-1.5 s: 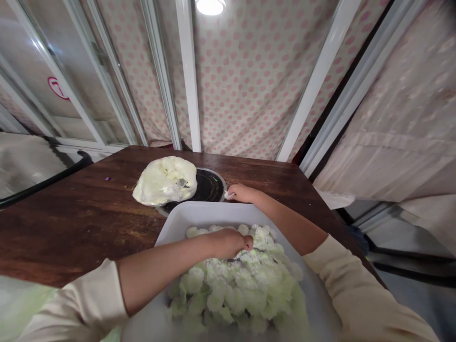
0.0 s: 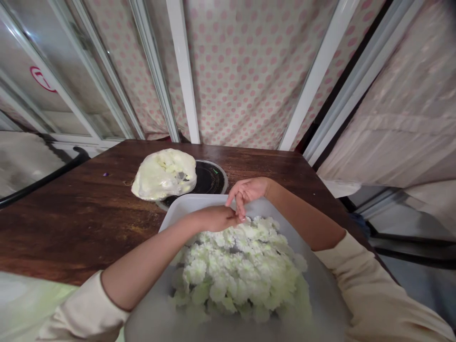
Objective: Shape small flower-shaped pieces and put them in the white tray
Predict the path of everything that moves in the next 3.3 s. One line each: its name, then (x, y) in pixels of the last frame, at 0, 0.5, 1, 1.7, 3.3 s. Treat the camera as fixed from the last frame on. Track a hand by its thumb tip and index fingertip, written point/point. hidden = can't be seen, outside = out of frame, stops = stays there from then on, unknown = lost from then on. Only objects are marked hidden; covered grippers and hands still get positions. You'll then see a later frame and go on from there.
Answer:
white plastic tray: (235, 271) (235, 271) (237, 270) (244, 256) (245, 228)
left hand: (245, 220)/(236, 229) (227, 222)/(239, 224) (242, 214)/(231, 220) (238, 194)/(224, 189) unknown
right hand: (230, 188)/(227, 208) (225, 188)/(226, 193) (227, 193)/(227, 197) (238, 200)/(238, 195) (246, 170)/(250, 177)

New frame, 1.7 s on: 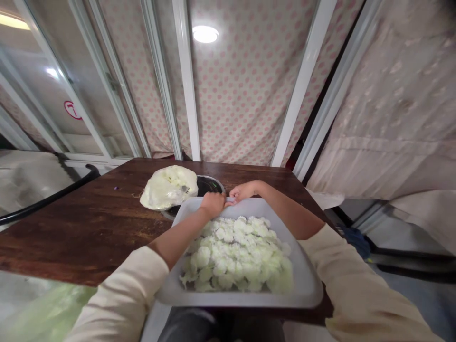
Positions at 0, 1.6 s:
white plastic tray: (239, 253) (241, 231)
right hand: (234, 207)/(234, 203) (241, 182)/(245, 188)

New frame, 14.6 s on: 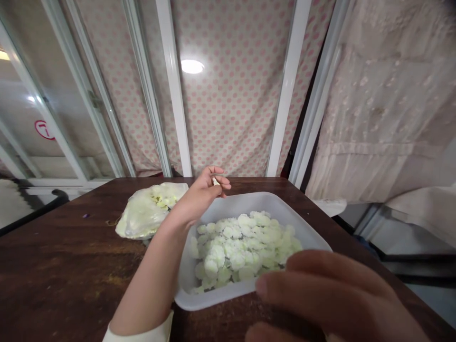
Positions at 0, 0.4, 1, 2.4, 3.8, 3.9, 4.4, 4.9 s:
small white flower piece: (216, 181) (226, 184) (233, 185) (239, 180) (231, 182) (230, 183) (235, 184) (234, 187)
left hand: (225, 188)/(223, 173) (235, 180)/(234, 174) (240, 172)/(230, 182) (241, 177)/(239, 175) (241, 185)/(233, 183) (242, 188)/(233, 185) (239, 187)/(234, 185) (234, 188)/(236, 190)

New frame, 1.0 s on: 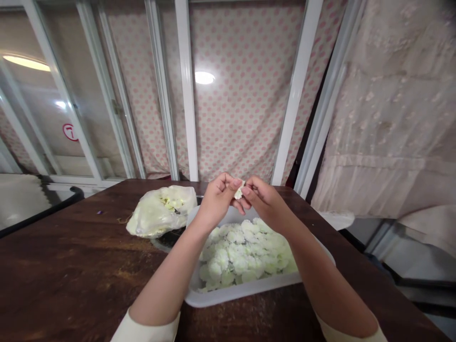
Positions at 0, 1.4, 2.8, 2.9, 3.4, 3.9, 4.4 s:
left hand: (246, 178)/(237, 187) (247, 183)/(245, 181) (246, 191)/(238, 189) (247, 193)/(238, 190) (244, 192)/(240, 190) (240, 193)/(240, 195) (242, 197)/(240, 195)
right hand: (241, 188)/(248, 197) (244, 183)/(239, 190) (250, 178)/(252, 194) (240, 186)/(240, 195) (242, 191)/(240, 196) (240, 195)/(249, 199) (241, 196)/(248, 200)

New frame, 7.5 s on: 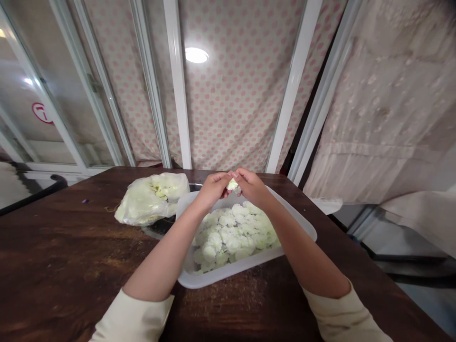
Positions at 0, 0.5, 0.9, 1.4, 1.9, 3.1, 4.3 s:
small white flower piece: (233, 183) (236, 180) (230, 177) (226, 177) (231, 175) (234, 179) (235, 186)

